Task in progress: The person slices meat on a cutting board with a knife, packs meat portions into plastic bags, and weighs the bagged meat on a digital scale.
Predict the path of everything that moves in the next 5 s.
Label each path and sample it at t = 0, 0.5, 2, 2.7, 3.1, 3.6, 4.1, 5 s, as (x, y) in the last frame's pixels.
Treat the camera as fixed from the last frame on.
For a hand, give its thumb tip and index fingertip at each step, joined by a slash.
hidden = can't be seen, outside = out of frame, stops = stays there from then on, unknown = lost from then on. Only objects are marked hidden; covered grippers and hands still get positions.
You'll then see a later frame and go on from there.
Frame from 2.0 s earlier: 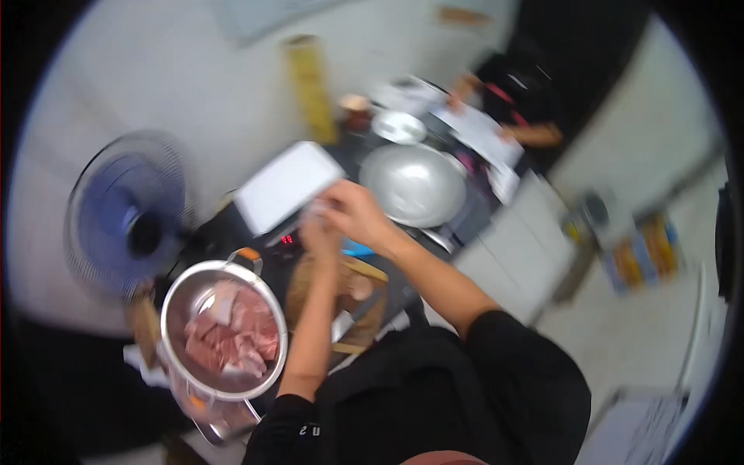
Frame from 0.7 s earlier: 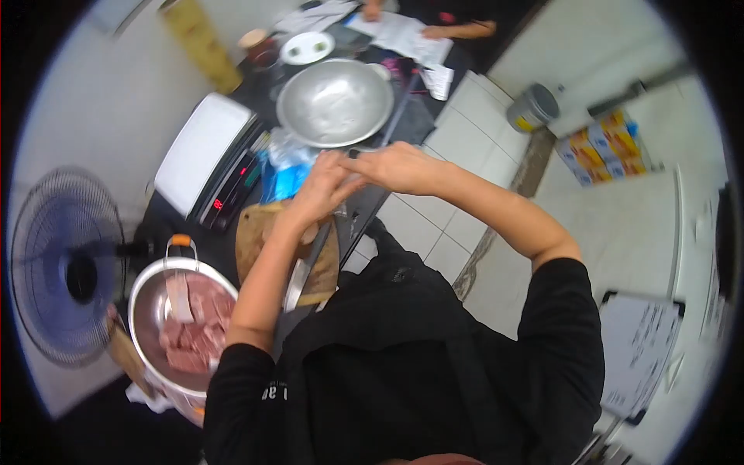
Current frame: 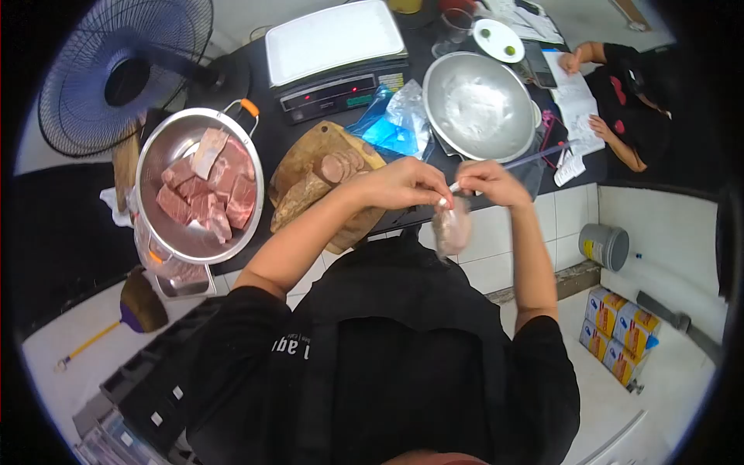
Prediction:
clear plastic portion bag: (451, 226) (450, 189) (477, 116) stops
clear plastic portion bag: hidden hidden (414, 110) (441, 132) (453, 154) (472, 124) (441, 114) (362, 141)
crumpled clear plastic bag: (408, 106) (408, 106) (395, 93) (383, 122) (421, 100) (428, 91) stops
left hand: (441, 194)/(447, 195) (451, 167)/(456, 159) (397, 89)/(371, 68) (369, 118)/(359, 116) (418, 101)/(418, 102) (444, 129)/(448, 118) (405, 111)/(405, 118) (360, 136)/(352, 122)
right hand: (457, 184)/(456, 189) (465, 171)/(461, 167) (420, 89)/(414, 91) (475, 84)/(468, 96) (492, 121)/(480, 124) (504, 85)/(489, 90) (474, 109)/(498, 97) (374, 119)/(377, 111)

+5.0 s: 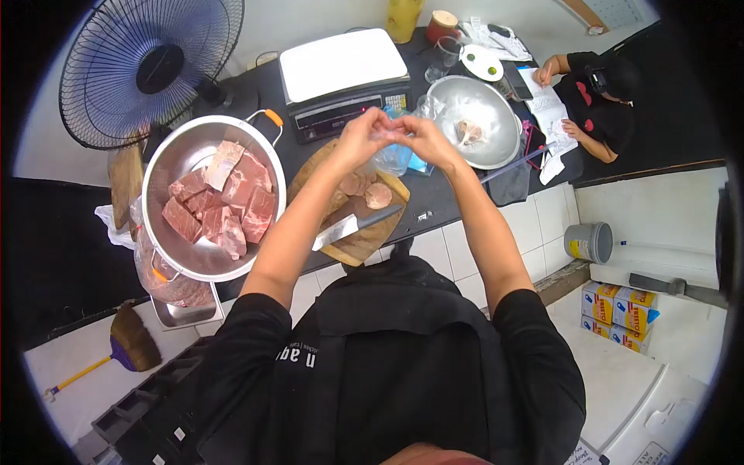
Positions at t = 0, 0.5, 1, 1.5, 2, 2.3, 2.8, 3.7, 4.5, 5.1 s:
clear plastic portion bag: (391, 144) (382, 108) (380, 95) (344, 55) (341, 72) (341, 77) (346, 78) (358, 63) (338, 61) (341, 64)
stack of round meat slices: (362, 177) (362, 177) (362, 177) (362, 177) (357, 176) (354, 178) (355, 179) (363, 78) (333, 60) (337, 62)
left hand: (391, 138)/(383, 126) (364, 103)/(362, 100) (356, 92)/(351, 85) (326, 56)/(325, 48) (321, 74)/(320, 66) (325, 82)/(326, 74) (330, 81)/(332, 72) (350, 85)/(352, 67) (356, 81)/(351, 67) (289, 72)/(289, 63)
right hand: (401, 124)/(401, 119) (394, 111)/(393, 110) (391, 97)/(388, 85) (361, 77)/(373, 62) (354, 177)/(365, 172) (348, 176)/(358, 169) (351, 181)/(349, 169) (361, 65)/(353, 67) (347, 57)/(348, 54) (365, 93)/(364, 91)

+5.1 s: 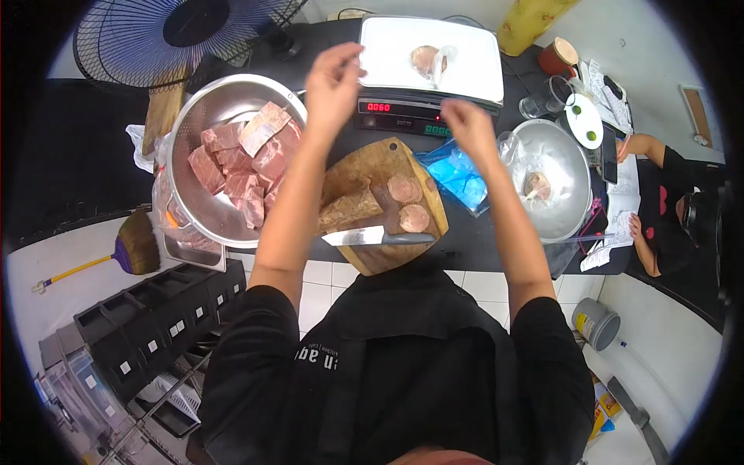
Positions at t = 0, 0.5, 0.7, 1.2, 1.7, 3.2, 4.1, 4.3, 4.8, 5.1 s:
clear plastic portion bag: (430, 62) (430, 62) (443, 66) (440, 61) (443, 57) (438, 65) (445, 58) (445, 57) (434, 61) (434, 61)
round meat slice: hidden (407, 184) (404, 183) (462, 77) (444, 62) hidden hidden hidden hidden hidden
round meat slice: hidden hidden hidden hidden hidden (418, 181) (459, 73) (443, 60) hidden hidden
left hand: (358, 62)/(362, 49) (398, 47)/(398, 31) (438, 54)/(442, 47) (440, 56)/(439, 49) (437, 53)/(444, 41) (433, 76)/(426, 51) (444, 64)/(449, 55) (445, 64)/(454, 50) (421, 33)/(408, 12) (413, 35)/(399, 13)
right hand: (445, 113)/(445, 108) (398, 195)/(409, 180) (396, 192)/(406, 180) (467, 79)/(469, 77) (440, 57)/(443, 58) (422, 192)/(415, 175) (466, 73)/(467, 70) (443, 53)/(446, 53) (498, 76)/(495, 77) (487, 82)/(488, 84)

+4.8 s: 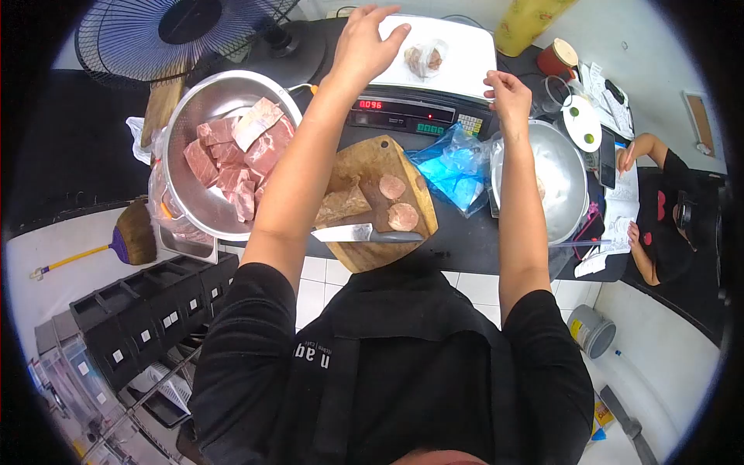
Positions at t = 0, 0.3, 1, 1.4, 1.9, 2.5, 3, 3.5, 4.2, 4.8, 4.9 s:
clear plastic portion bag: (424, 59) (424, 59) (424, 59) (424, 59) (424, 59) (424, 59) (432, 61) (429, 39) (419, 99) (429, 166) (442, 204)
left hand: (405, 29)/(394, 8) (396, 31)/(383, 10) (398, 43)/(387, 23) (404, 52)/(392, 33) (392, 48)/(381, 31) (400, 49)/(392, 40) (437, 38)/(418, 27) (430, 35)/(416, 13) (433, 95)/(417, 63) (451, 200)/(451, 186) (452, 209)/(457, 203)
right hand: (489, 74)/(487, 75) (478, 79)/(479, 81) (424, 163)/(431, 164) (434, 54)/(438, 66) (484, 73)/(485, 82) (463, 71)/(470, 70) (444, 56)/(459, 60) (429, 14)/(434, 13) (426, 92)/(431, 74) (408, 199)/(446, 210) (439, 227)/(483, 235)

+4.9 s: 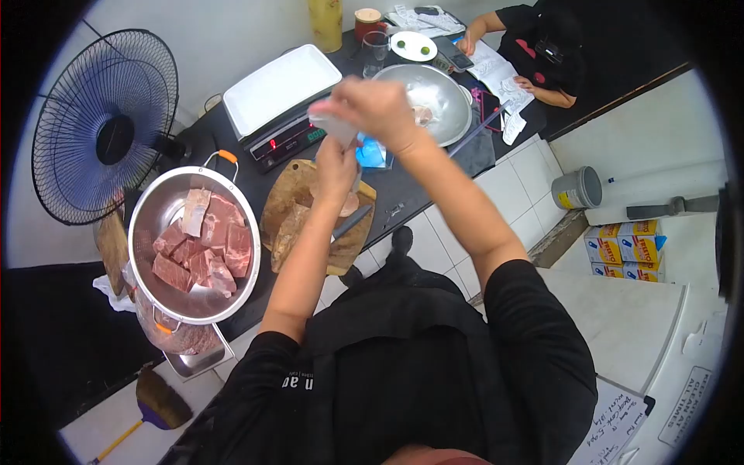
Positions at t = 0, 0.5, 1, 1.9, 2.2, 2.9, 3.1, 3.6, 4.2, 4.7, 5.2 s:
clear plastic portion bag: (341, 139) (410, 163) (468, 145) (459, 164) (449, 146) (418, 115) stops
black-handled kitchen knife: (343, 228) (343, 228) (343, 228) (343, 228) (343, 228) (343, 228) (333, 234) (360, 207) (343, 219) (338, 215) (323, 210)
brown meat log: (288, 234) (288, 234) (288, 234) (288, 234) (288, 234) (289, 232) (287, 233) (300, 238) (303, 241) stops
left hand: (350, 139)/(351, 135) (411, 172)/(404, 162) (473, 162)/(475, 154) (464, 155)/(458, 149) (460, 130)/(452, 120) (309, 222)/(286, 199) (308, 231)/(286, 209) (319, 236)/(300, 216) stops
right hand: (320, 111)/(348, 98) (438, 157)/(437, 152) (469, 183)/(464, 189) (472, 140)/(469, 139) (461, 149)/(451, 136) (375, 194)/(362, 190) (352, 234)/(338, 230) (372, 216)/(376, 210) (356, 228)/(362, 223) (350, 222)/(357, 218) (335, 218)/(344, 213)

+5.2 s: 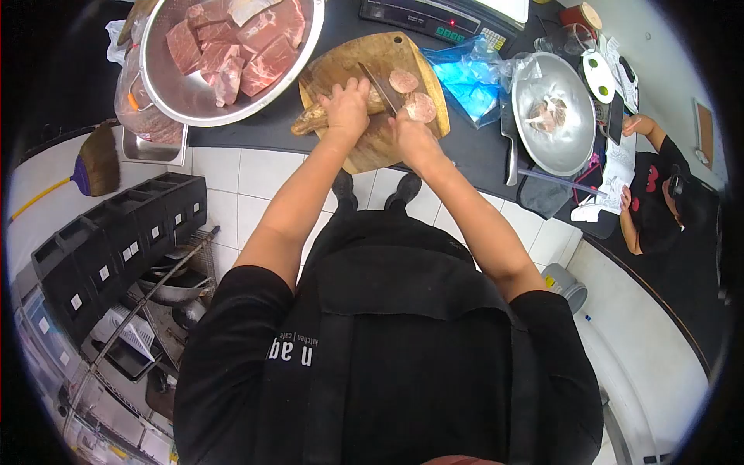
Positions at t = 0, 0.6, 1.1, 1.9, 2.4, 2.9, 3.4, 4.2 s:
black-handled kitchen knife: (387, 101) (396, 117) (392, 110) (409, 107) (406, 125) (401, 120) stops
brown meat log: (339, 110) (343, 107) (351, 103) (353, 103) (346, 111) (344, 110) (344, 107) (346, 102)
right hand: (392, 121)/(404, 123) (397, 131)/(408, 136) (393, 127)/(403, 130) (409, 124)/(419, 121) (410, 143)/(421, 151) (403, 136)/(415, 144) (399, 130)/(410, 138) (396, 128)/(404, 137)

